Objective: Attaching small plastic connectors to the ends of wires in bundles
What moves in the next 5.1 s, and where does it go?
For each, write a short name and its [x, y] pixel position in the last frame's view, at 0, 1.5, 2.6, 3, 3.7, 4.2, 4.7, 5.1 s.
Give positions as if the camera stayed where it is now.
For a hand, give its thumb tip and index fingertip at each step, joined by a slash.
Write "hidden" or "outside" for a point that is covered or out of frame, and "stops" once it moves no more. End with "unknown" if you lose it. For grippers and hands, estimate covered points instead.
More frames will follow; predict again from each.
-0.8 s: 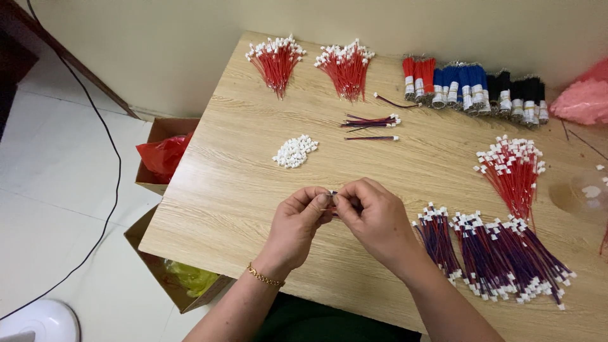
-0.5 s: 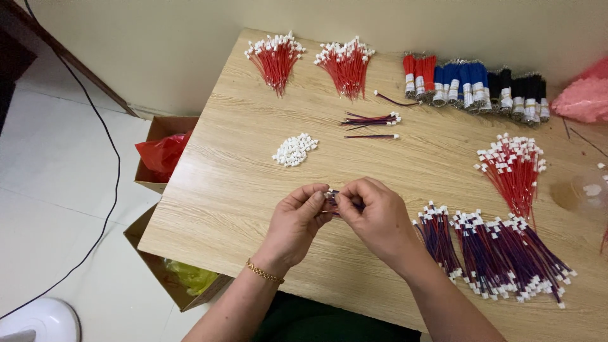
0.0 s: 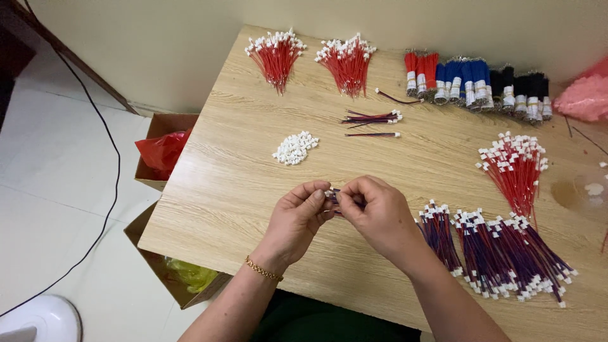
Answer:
red and blue wire with white connectors: [335, 192] [335, 191] [337, 187] [358, 184] hidden hidden hidden hidden
red and blue wire with one white connector: [372, 135] [372, 135] [372, 135] [375, 128] [358, 174] [350, 191] [353, 192] [335, 196]
left hand: [321, 193]/[328, 187] [321, 190]/[327, 186] [332, 188]/[336, 185] [323, 186]/[325, 182] [355, 184]/[356, 164] [341, 196]/[345, 195] [323, 198]/[326, 200] [331, 204]/[333, 202]
right hand: [342, 198]/[344, 199] [336, 204]/[338, 204] [338, 192]/[343, 191] [392, 134]/[396, 128] [362, 179]/[357, 171] [358, 189]/[355, 181] [358, 187]/[363, 171] [339, 204]/[338, 206]

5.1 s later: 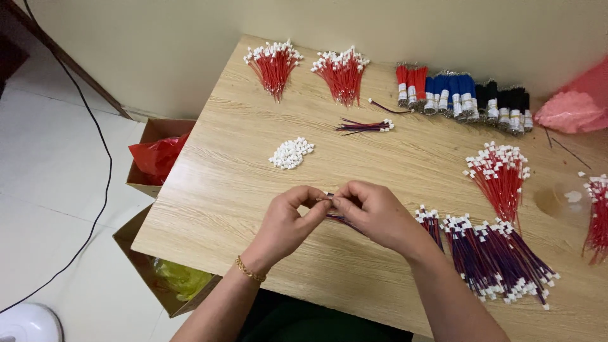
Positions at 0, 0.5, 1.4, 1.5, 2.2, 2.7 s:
red and blue wire with one white connector: [332, 196] [333, 194] [331, 192] [330, 193] [354, 186] [360, 175]
left hand: [327, 204]/[329, 202] [329, 193]/[330, 194] [323, 191]/[326, 189] [323, 191]/[326, 189] [309, 158]/[307, 148] [314, 140]/[311, 141]
right hand: [335, 205]/[334, 207] [335, 197]/[334, 201] [338, 194]/[333, 190] [335, 198]/[330, 193] [334, 194]/[334, 197] [350, 178]/[347, 183]

